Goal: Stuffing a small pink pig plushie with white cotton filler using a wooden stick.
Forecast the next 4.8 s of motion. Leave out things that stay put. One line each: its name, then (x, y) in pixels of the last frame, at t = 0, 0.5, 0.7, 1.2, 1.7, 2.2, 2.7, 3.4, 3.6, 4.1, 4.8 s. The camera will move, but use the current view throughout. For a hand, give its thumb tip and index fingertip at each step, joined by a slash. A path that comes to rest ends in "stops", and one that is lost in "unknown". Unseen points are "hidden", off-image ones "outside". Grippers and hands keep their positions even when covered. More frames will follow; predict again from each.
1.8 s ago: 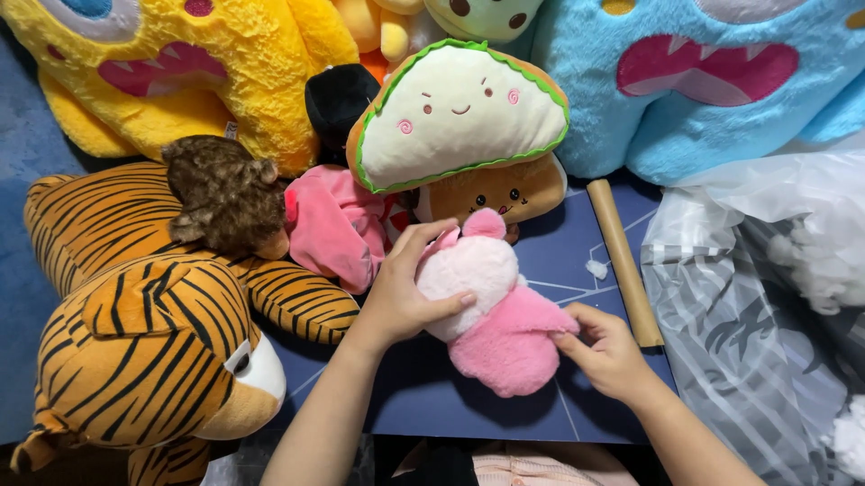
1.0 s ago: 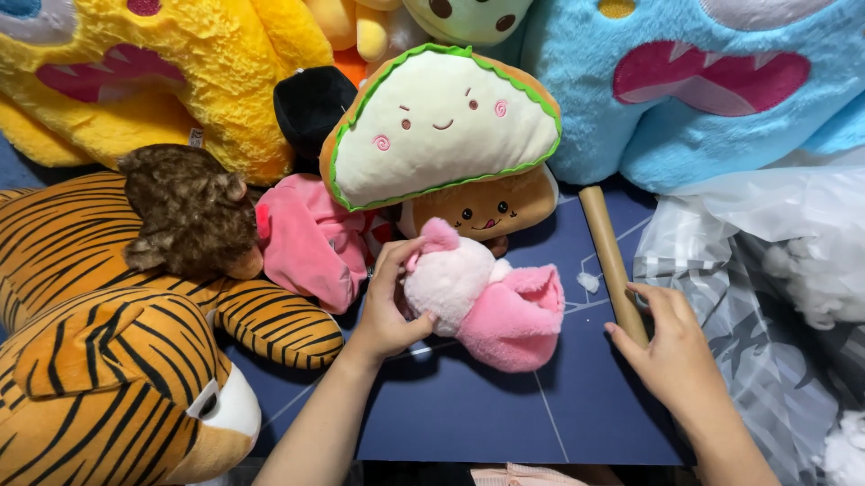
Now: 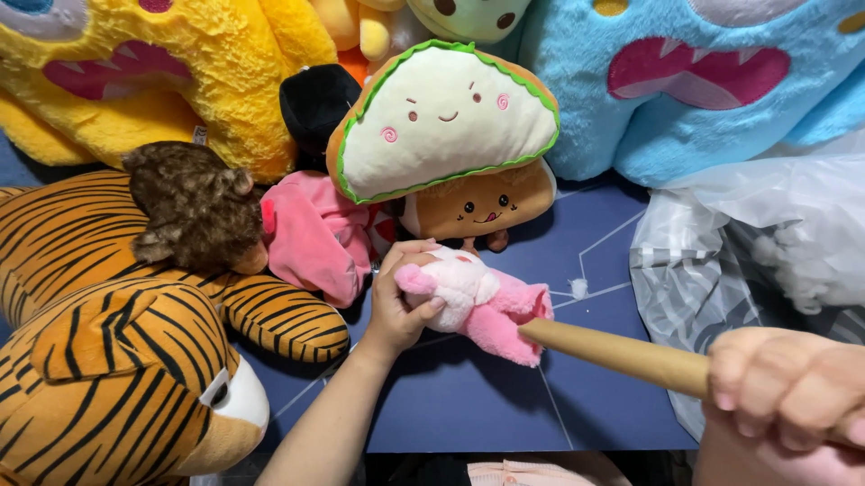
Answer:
brown wooden stick: (662, 366) (561, 338) (595, 328) (567, 324) (679, 351) (729, 351) (696, 285) (656, 243) (723, 238) (709, 322) (735, 368)
tiny white cotton tuft: (578, 288) (578, 288) (578, 288) (578, 288) (578, 288) (578, 288) (581, 287) (571, 310) (568, 316) (573, 307) (621, 274)
left hand: (442, 300)/(440, 262) (444, 297)/(442, 267) (436, 290)/(441, 264) (444, 305)/(441, 266) (436, 298)/(430, 246) (436, 299)/(420, 233) (435, 293)/(426, 242) (434, 290)/(427, 241) stops
right hand: outside/(808, 445) (513, 328)/(541, 354) (614, 330)/(624, 362) (552, 324)/(558, 347) (719, 362)/(723, 362) (787, 366)/(800, 367) (730, 254)/(729, 275) (689, 162)/(704, 188) (803, 155)/(805, 190) (804, 310)/(804, 299) (778, 415)/(835, 424)

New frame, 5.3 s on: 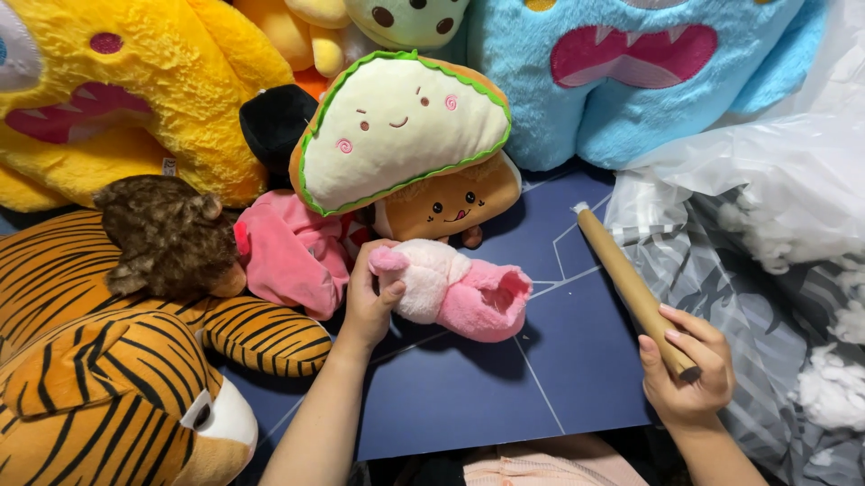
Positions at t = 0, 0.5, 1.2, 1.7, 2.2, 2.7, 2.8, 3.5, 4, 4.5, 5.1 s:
small pink pig plushie: (450, 289) (450, 287) (451, 288) (454, 289) (449, 287) (444, 293) (435, 303) (441, 305) (434, 303) (462, 271) (450, 258)
brown wooden stick: (635, 292) (595, 285) (587, 266) (587, 266) (587, 266) (587, 266) (581, 273) (649, 385) (504, 340) (562, 245) (595, 216)
left hand: (402, 283)/(397, 249) (402, 284)/(397, 247) (405, 283)/(400, 248) (406, 283)/(401, 249) (406, 283)/(399, 247) (383, 287)/(394, 253) (371, 272)/(389, 264) (363, 294)/(407, 258) (401, 294)/(408, 259) (452, 322)/(424, 248) (428, 293)/(405, 238)
right hand: (645, 340)/(672, 337) (604, 348)/(599, 338) (746, 217)/(752, 210) (734, 197)/(748, 189) (522, 303)/(509, 286) (610, 337)/(576, 315) (583, 340)/(564, 313) (641, 365)/(645, 329) (515, 363)/(517, 348) (574, 257)/(606, 233) (650, 188)/(682, 172)

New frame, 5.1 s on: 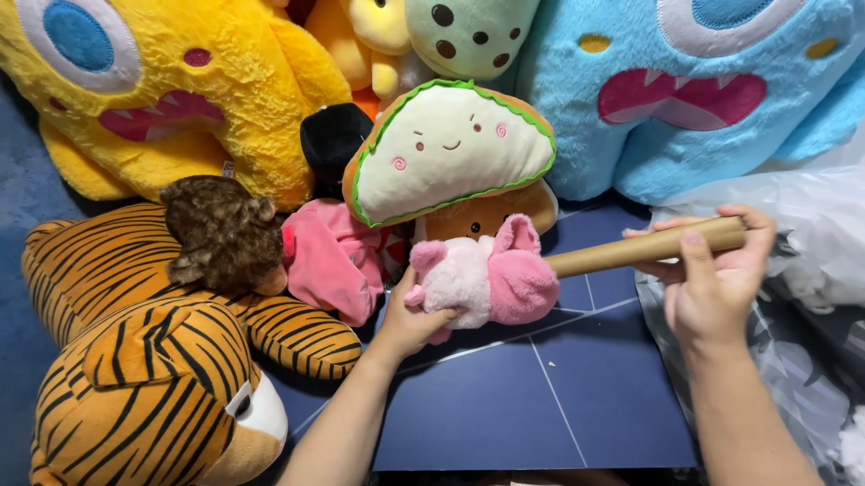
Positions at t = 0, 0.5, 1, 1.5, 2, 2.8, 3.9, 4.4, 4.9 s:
small pink pig plushie: (482, 279) (477, 290) (494, 311) (489, 310) (495, 287) (480, 292) (487, 298) (487, 308) (464, 306)
brown wooden stick: (632, 251) (642, 278) (648, 286) (643, 299) (670, 292) (640, 310) (634, 284) (614, 283) (540, 320)
left hand: (458, 312)/(440, 256) (450, 295)/(447, 277) (451, 298)/(451, 274) (446, 305)/(449, 304) (468, 322)/(441, 253) (453, 304)/(438, 270) (447, 315)/(452, 301) (456, 311)/(463, 292) (476, 322)/(462, 291)
right hand: (693, 229)/(725, 216) (703, 269)/(741, 258) (703, 279)/(743, 263) (698, 298)/(742, 286) (739, 298)/(793, 295) (697, 316)/(739, 310) (702, 269)/(725, 265) (648, 272)/(685, 257) (509, 320)/(519, 307)

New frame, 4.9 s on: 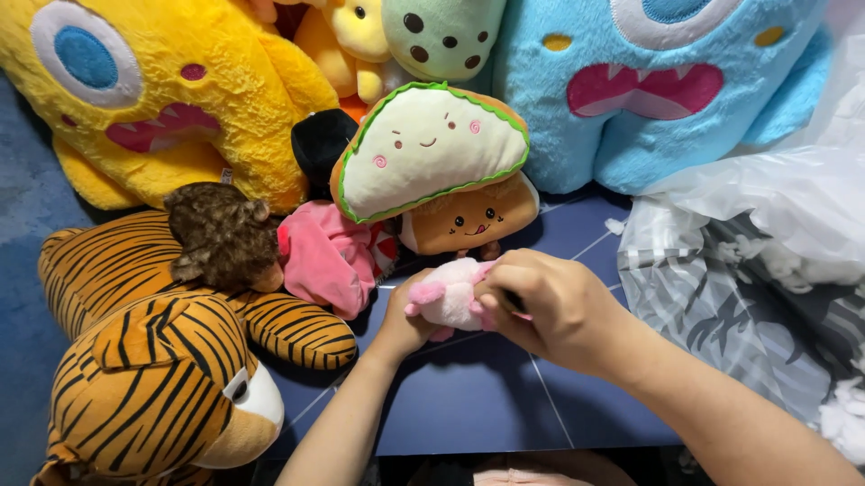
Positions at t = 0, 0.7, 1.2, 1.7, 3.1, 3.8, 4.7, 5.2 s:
small pink pig plushie: (453, 297) (477, 295) (473, 299) (474, 298) (470, 286) (473, 286) (478, 288) (466, 278)
brown wooden stick: (510, 298) (590, 251) (619, 263) (608, 240) (558, 325) (586, 255) (682, 284) (611, 264)
left hand: (464, 312)/(451, 283) (436, 325)/(447, 270) (447, 304)/(451, 275) (444, 297)/(451, 276) (439, 311)/(451, 283) (433, 328)/(449, 275) (446, 305)/(436, 272) (432, 291)/(421, 259)
right hand: (478, 297)/(485, 284) (626, 228)/(668, 209) (680, 235)/(736, 216) (651, 205)/(695, 191) (579, 352)/(581, 331) (618, 250)/(649, 248) (849, 354)/(777, 289) (614, 312)/(623, 297)

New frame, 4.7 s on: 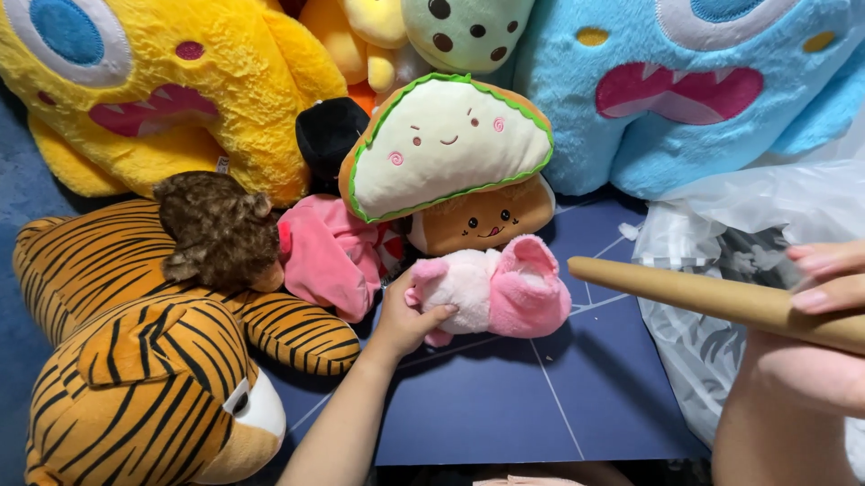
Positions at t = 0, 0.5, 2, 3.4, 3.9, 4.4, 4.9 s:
small pink pig plushie: (489, 290) (476, 279) (474, 280) (485, 302) (485, 299) stops
brown wooden stick: (723, 300) (638, 272) (616, 248) stops
large clump of white cotton: hidden hidden (767, 253) (538, 279) (536, 274) (546, 269) (548, 270)
left hand: (456, 308)/(445, 271) (441, 292)/(429, 258) (441, 294)/(425, 255) (469, 330)/(452, 279) (467, 326)/(450, 277) stops
right hand: outside/(813, 305) (633, 320)/(643, 305) (780, 271)/(797, 247) (549, 301)/(547, 294) (539, 335)/(533, 298) (525, 315)/(532, 304) (583, 261)/(574, 240)

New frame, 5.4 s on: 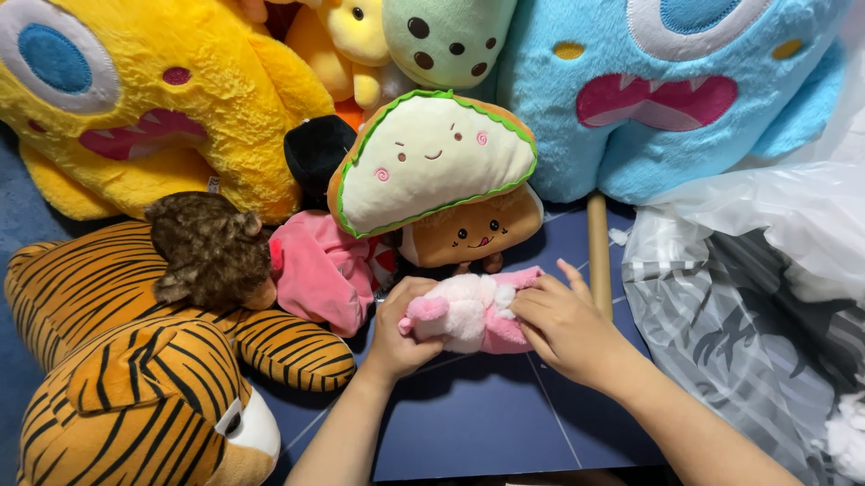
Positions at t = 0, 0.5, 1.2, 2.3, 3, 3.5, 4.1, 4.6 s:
large clump of white cotton: (506, 297) (521, 288) (507, 298) hidden hidden hidden hidden hidden
right hand: (520, 319)/(514, 313) (543, 306)/(545, 272) (522, 346)/(528, 318) (521, 343)/(520, 323) (529, 338)/(525, 309) (520, 349)/(515, 317) (572, 332)/(583, 335) (598, 305)/(614, 268)

